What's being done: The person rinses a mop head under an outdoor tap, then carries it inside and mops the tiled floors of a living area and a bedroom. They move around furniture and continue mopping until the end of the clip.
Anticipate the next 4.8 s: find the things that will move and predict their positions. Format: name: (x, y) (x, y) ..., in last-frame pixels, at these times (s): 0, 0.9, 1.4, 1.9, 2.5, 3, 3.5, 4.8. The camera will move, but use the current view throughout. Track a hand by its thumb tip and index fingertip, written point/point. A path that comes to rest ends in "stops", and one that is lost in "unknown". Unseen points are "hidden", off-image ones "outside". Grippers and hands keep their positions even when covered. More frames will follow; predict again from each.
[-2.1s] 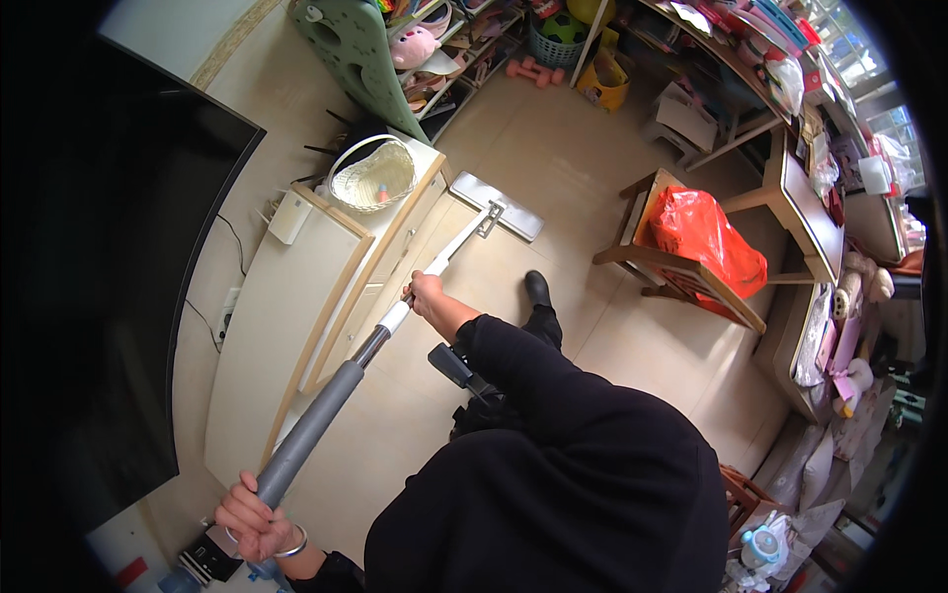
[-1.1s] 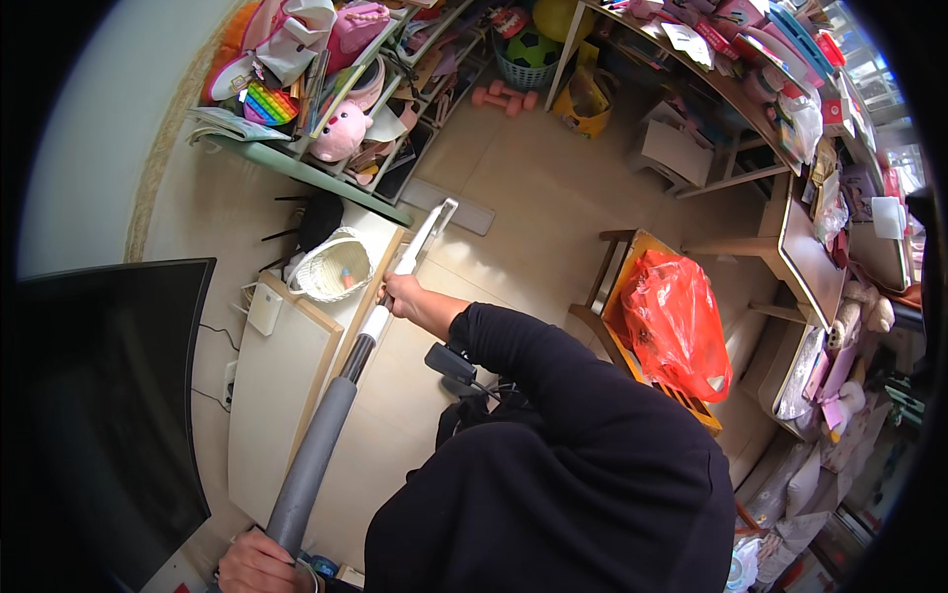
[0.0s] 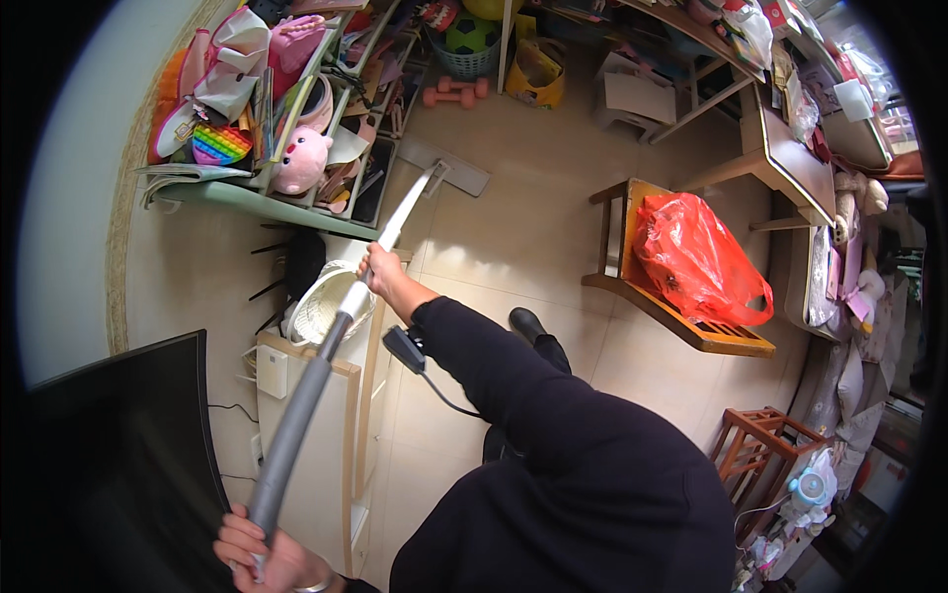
flat mop with grey and white handle: (355, 298) (463, 357) (407, 287) (535, 176) (530, 161) (586, 98) (618, 93) (588, 154)
right hand: (372, 241)/(370, 251) (461, 274)/(456, 281) (389, 244)/(391, 249) (493, 174)/(489, 178) (523, 150)/(520, 160) (557, 95)/(557, 100) (566, 96)/(562, 100) (515, 146)/(515, 149)

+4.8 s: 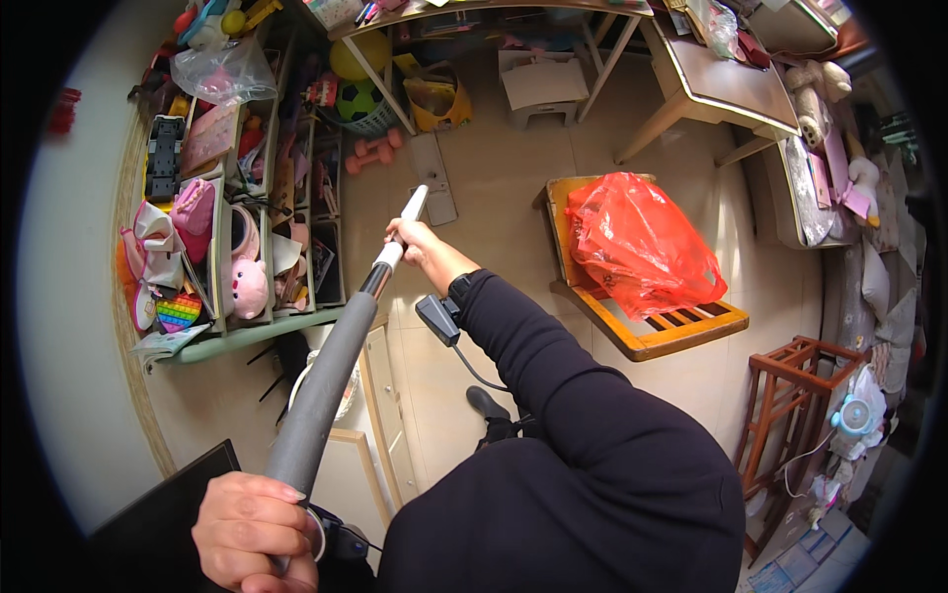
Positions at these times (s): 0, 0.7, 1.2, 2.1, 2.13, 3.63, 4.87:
flat mop with grey and white handle: (388, 258) (406, 331) (347, 283) (422, 256) (425, 256) (371, 277) (360, 425)
left hand: (300, 551)/(292, 552) outside (249, 592)/(270, 570) (209, 462)/(249, 479) (227, 462)/(266, 479) (224, 510)/(226, 495) outside
right hand: (389, 226)/(391, 229) (418, 264)/(415, 276) (356, 245)/(355, 250) (436, 219)/(436, 228) (440, 221)/(440, 229) (403, 238)/(403, 245) (358, 343)/(360, 343)

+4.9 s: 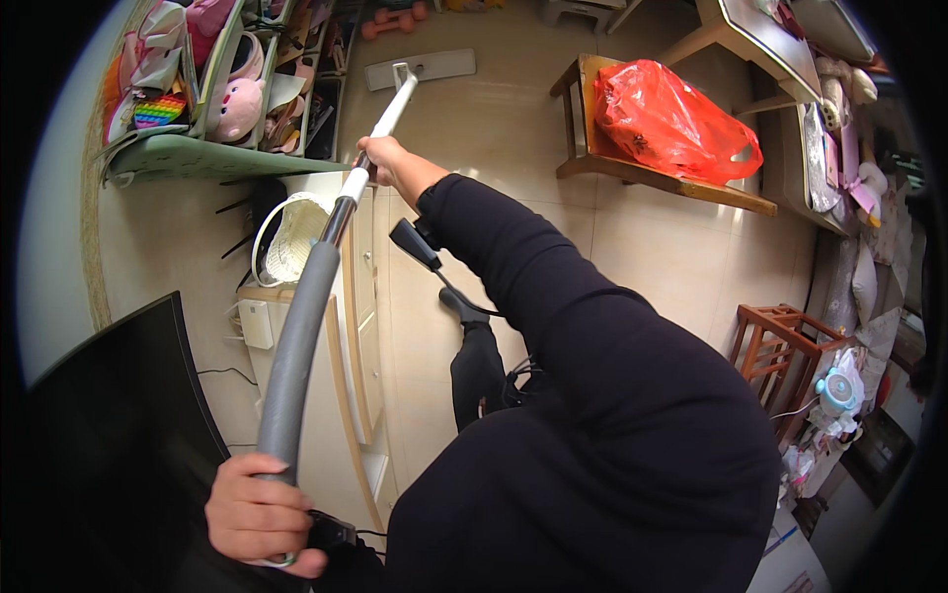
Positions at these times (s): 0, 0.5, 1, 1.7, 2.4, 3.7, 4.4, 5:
flat mop with grey and white handle: (354, 187) (334, 325) (407, 475) (434, 510) (666, 524) (856, 239) (817, 217) (812, 158)
right hand: (359, 145)/(359, 149) (354, 283)/(353, 286) (432, 392)/(427, 396) (438, 406)/(432, 408) (638, 423)/(637, 429) (811, 201)/(810, 203) (796, 189)/(794, 195) (789, 130)/(789, 133)

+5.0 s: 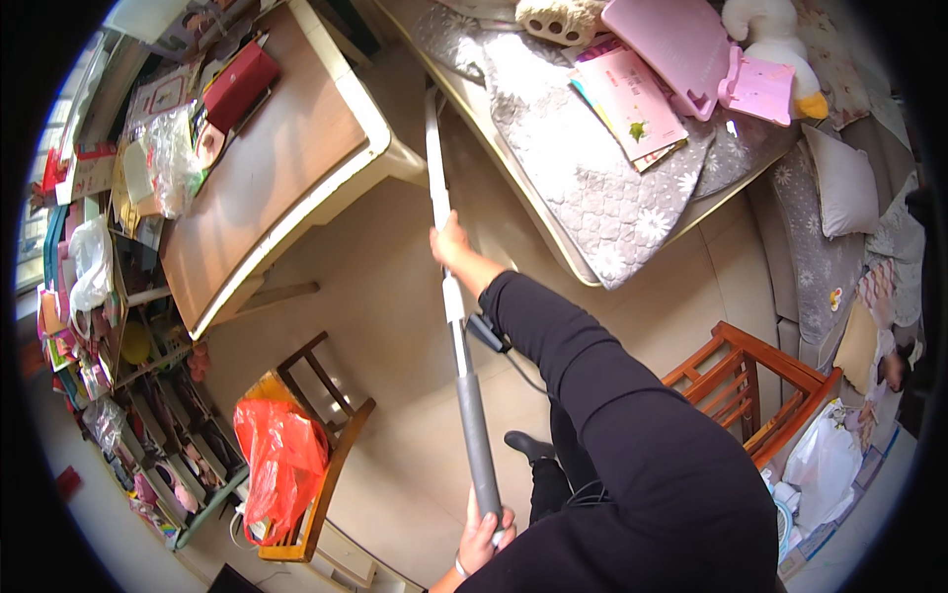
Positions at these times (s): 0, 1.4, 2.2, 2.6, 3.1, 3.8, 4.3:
flat mop with grey and white handle: (453, 299) (433, 519) (402, 450) (392, 445) (376, 403) (463, 394) (402, 307)
left hand: (490, 519)/(477, 487) outside (443, 562)/(433, 546) (436, 564)/(430, 546) (424, 533)/(407, 519) (559, 541)/(537, 516) (495, 445)/(487, 421)
right hand: (433, 229)/(455, 211) (423, 453)/(430, 452) (399, 372)/(405, 371) (390, 369)/(399, 366) (373, 304)/(378, 306) (436, 322)/(442, 304) (363, 225)/(378, 225)

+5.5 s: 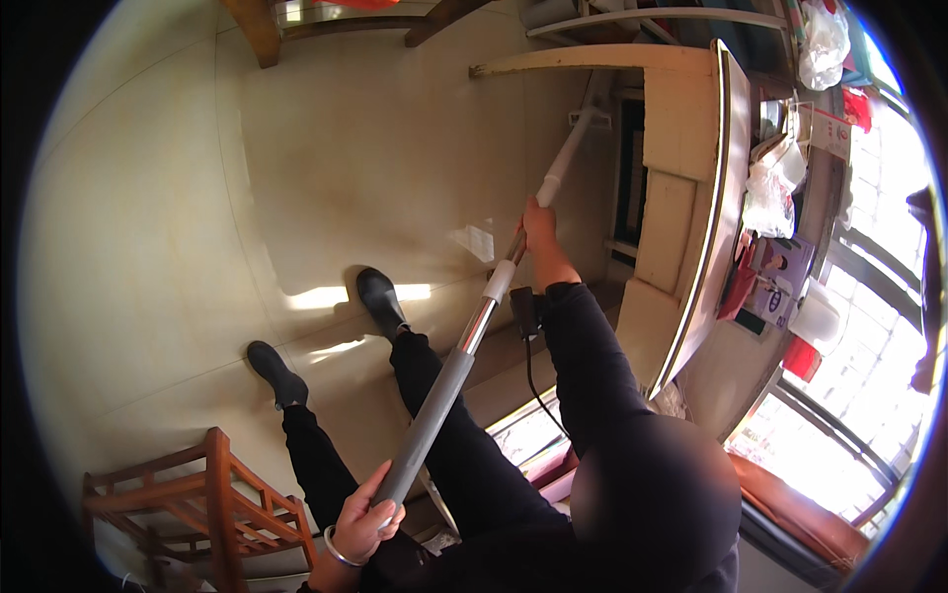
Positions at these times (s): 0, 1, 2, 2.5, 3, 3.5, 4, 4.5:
flat mop with grey and white handle: (498, 282) (496, 346) (560, 314) (476, 498) hidden hidden (544, 559) hidden
left hand: (391, 506)/(390, 466) (401, 590)/(401, 548) outside unknown
right hand: (530, 195)/(535, 205) (530, 223)/(518, 228) (528, 202)/(529, 208) (467, 276)/(457, 287) (135, 563)/(149, 574) (199, 581)/(196, 573) (529, 279)/(513, 289) (196, 506)/(194, 507)

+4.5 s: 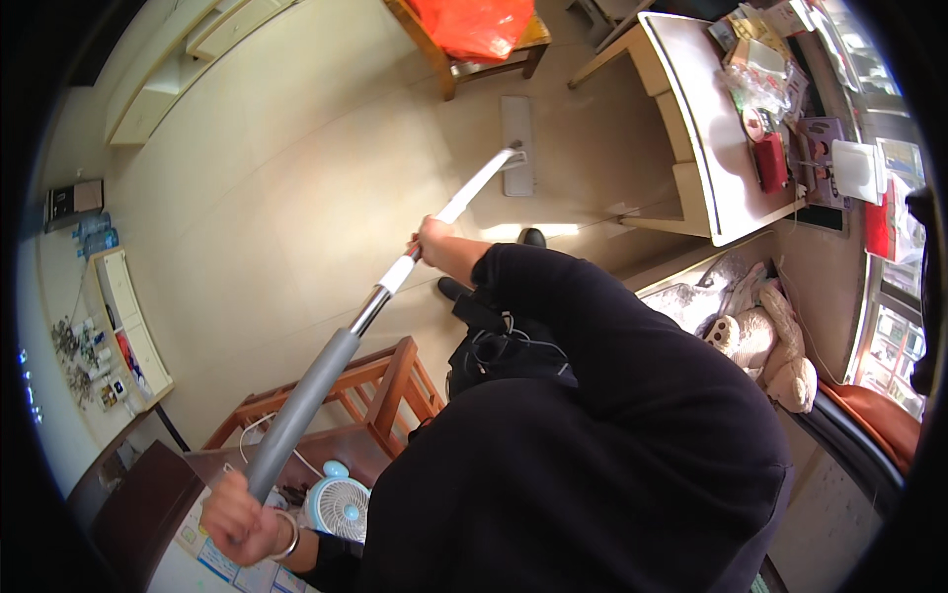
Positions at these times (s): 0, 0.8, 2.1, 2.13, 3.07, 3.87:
flat mop with grey and white handle: (396, 276) (346, 351) (404, 463) (409, 466) (517, 392) (645, 305)
left hand: (215, 520)/(242, 535) outside outside outside (377, 551)/(372, 546) (559, 386)/(554, 395)
right hand: (429, 218)/(425, 227) (358, 283)/(360, 289) (363, 367)/(363, 370) (366, 370)/(366, 372) (526, 328)/(523, 330) (649, 268)/(642, 275)

